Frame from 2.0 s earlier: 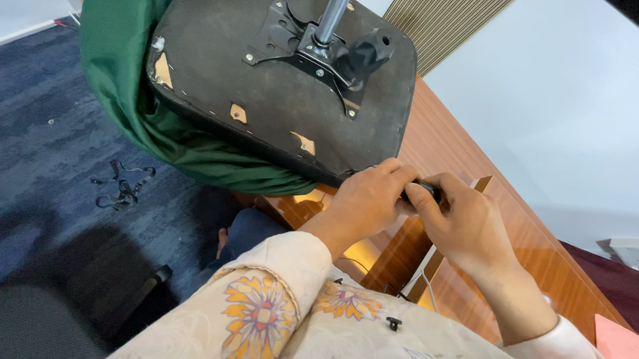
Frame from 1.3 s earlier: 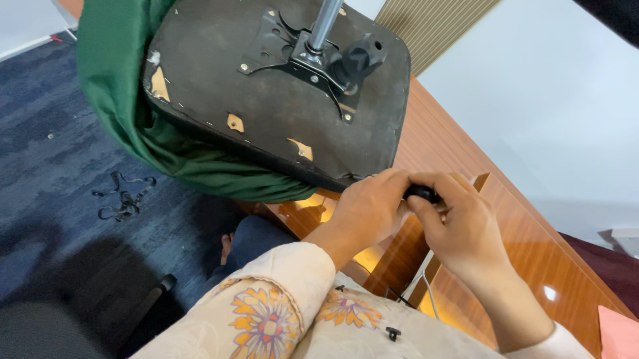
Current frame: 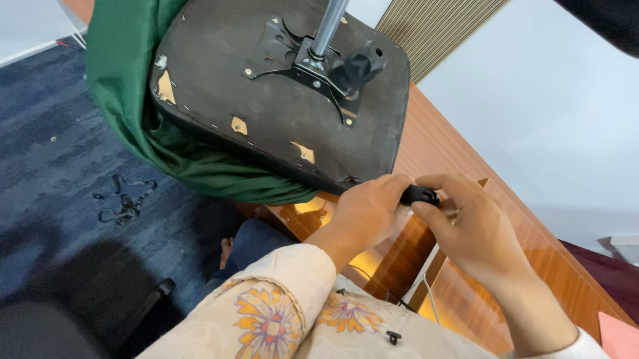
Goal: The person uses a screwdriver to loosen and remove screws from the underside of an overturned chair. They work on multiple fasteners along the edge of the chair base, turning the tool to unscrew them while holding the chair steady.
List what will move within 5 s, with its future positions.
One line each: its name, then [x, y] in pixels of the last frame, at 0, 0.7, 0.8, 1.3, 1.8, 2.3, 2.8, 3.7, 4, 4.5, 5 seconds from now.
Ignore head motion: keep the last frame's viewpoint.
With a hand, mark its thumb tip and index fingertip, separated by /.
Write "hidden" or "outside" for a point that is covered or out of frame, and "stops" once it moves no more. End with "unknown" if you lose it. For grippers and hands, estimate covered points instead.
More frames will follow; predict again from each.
left hand: [409, 206]/[405, 190] [412, 202]/[404, 184] [408, 193]/[406, 176] [413, 203]/[413, 180] [415, 208]/[407, 190] [411, 212]/[415, 191] [407, 211]/[408, 189] [407, 205]/[405, 186] [409, 205]/[406, 185] [409, 212]/[412, 189] [394, 198]/[401, 179]
right hand: [418, 206]/[418, 186] [419, 194]/[430, 192] [422, 201]/[429, 178] [420, 201]/[416, 185] [418, 205]/[415, 186] [419, 214]/[426, 187] [422, 215]/[428, 189] [423, 206]/[424, 183] [417, 188]/[424, 189] [422, 199]/[433, 212] [423, 198]/[429, 205]

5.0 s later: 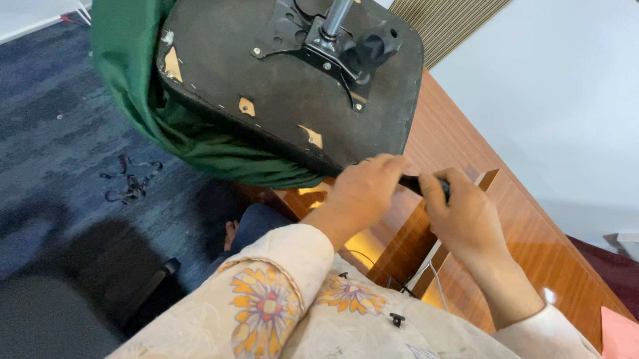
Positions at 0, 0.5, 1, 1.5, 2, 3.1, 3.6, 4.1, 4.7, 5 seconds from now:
black-handled screwdriver: [410, 182] [394, 208] [420, 197] [406, 207] [396, 211] [381, 221] [378, 218] [387, 219] [357, 205] [358, 206]
black office chair with green cover: [293, 72] [300, 71] [301, 74] [306, 69] [285, 63] [279, 47] [279, 48] [275, 56] [278, 56] [282, 55]
left hand: [398, 181]/[405, 162] [310, 164]/[287, 140] [324, 143]/[280, 134] [333, 132]/[270, 115] [296, 128]/[236, 90] [327, 134]/[325, 130] [328, 149]/[327, 141] [310, 166]/[307, 157] stops
right hand: [428, 181]/[433, 188] [406, 232]/[400, 231] [423, 227]/[426, 222] [413, 236]/[415, 223] [410, 239]/[408, 225] [392, 241]/[393, 230] [389, 241]/[391, 229] [395, 240]/[403, 226] [367, 231]/[370, 208] [367, 231]/[371, 214]

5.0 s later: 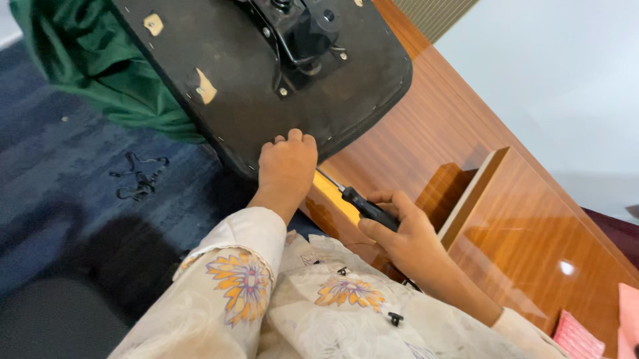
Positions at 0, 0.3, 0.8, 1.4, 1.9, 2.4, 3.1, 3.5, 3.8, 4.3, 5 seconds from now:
black-handled screwdriver: [353, 197] [344, 198] [347, 182] [344, 174] [340, 179] [339, 170] [349, 172] [343, 179] [333, 190] [335, 174] [341, 180]
left hand: [303, 160]/[302, 151] [305, 152]/[304, 149] [304, 170]/[311, 154] [307, 167]/[314, 156] [306, 164]/[312, 155] [300, 162]/[304, 150] [304, 175]/[303, 151] [317, 175]/[309, 164] [307, 176]/[308, 169] [320, 172]/[309, 168] [317, 170]/[310, 169]
right hand: [363, 223]/[368, 205] [355, 224]/[359, 205] [368, 202]/[372, 183] [369, 182]/[369, 169] [353, 203]/[359, 169] [354, 185]/[364, 161] [366, 191]/[375, 171] [365, 196]/[367, 193] [351, 227]/[344, 204] [360, 194]/[362, 177] [360, 208]/[361, 180]

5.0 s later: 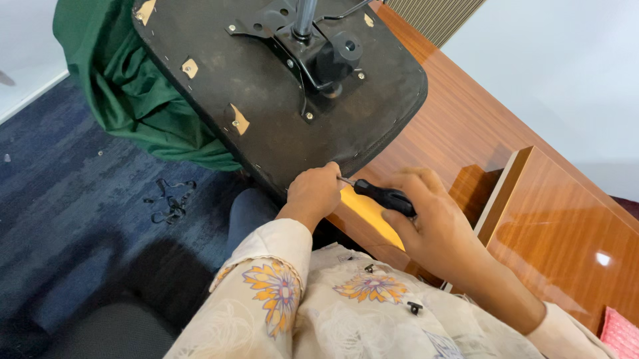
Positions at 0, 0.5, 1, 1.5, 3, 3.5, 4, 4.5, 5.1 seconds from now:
black-handled screwdriver: [368, 189] [369, 184] [366, 181] [362, 166] [374, 163] stops
left hand: [341, 181]/[335, 181] [336, 183]/[338, 181] [335, 185]/[336, 181] [335, 186]/[337, 174] [333, 184]/[337, 168] stops
right hand: [389, 216]/[388, 188] [388, 209]/[384, 182] [382, 206]/[378, 183] [378, 176]/[376, 159] [392, 171]/[400, 146] [388, 159]/[394, 133] [381, 164]/[390, 144] [382, 169]/[383, 145] [379, 164]/[385, 148]

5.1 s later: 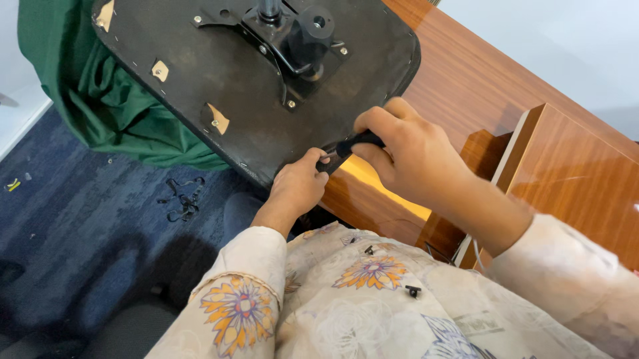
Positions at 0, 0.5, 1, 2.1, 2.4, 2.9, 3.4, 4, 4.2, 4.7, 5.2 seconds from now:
black-handled screwdriver: [349, 146] [354, 151] [361, 155] [353, 152] [354, 150] [357, 150] [355, 154] [352, 154] [351, 155] [382, 151] [378, 149]
left hand: [322, 176]/[323, 158] [320, 177]/[323, 159] [321, 178]/[323, 161] [324, 175]/[326, 156] [321, 175]/[326, 156] [322, 176]/[323, 157] [321, 174]/[324, 156] [321, 174]/[324, 155] [322, 176]/[324, 156] [372, 161]/[371, 147] [370, 162]/[373, 145]
right hand: [358, 150]/[363, 131] [371, 164]/[363, 137] [379, 166]/[374, 141] [371, 162]/[369, 139] [369, 161]/[370, 134] [374, 160]/[374, 131] [384, 164]/[382, 137] [370, 166]/[369, 148] [366, 151]/[384, 145] [372, 159]/[386, 142] [370, 154]/[383, 143]

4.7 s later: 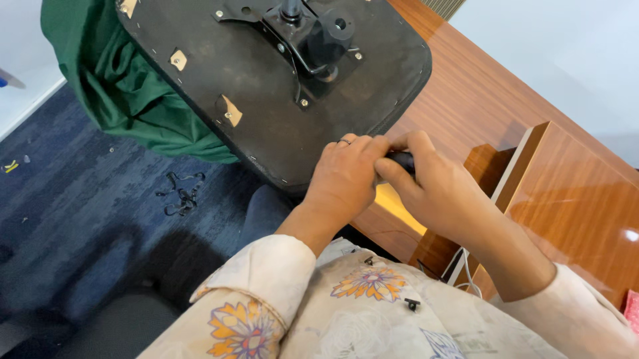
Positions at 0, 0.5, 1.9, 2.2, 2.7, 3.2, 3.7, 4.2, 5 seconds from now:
black-handled screwdriver: [393, 160] [390, 158] [384, 159] [384, 152] [390, 153] [382, 157] stops
left hand: [381, 169]/[382, 155] [379, 170]/[385, 153] [382, 172]/[372, 151] [387, 175]/[381, 150] [385, 168]/[381, 146] [384, 187]/[387, 149] [375, 174]/[381, 149] [378, 174]/[376, 155] [373, 171]/[374, 154]
right hand: [384, 167]/[398, 151] [382, 161]/[395, 152] [391, 173]/[384, 143] [381, 161]/[384, 145] [379, 161]/[396, 149] [383, 160]/[393, 155] [377, 176]/[387, 155] [391, 182]/[384, 159] [385, 174]/[383, 150]

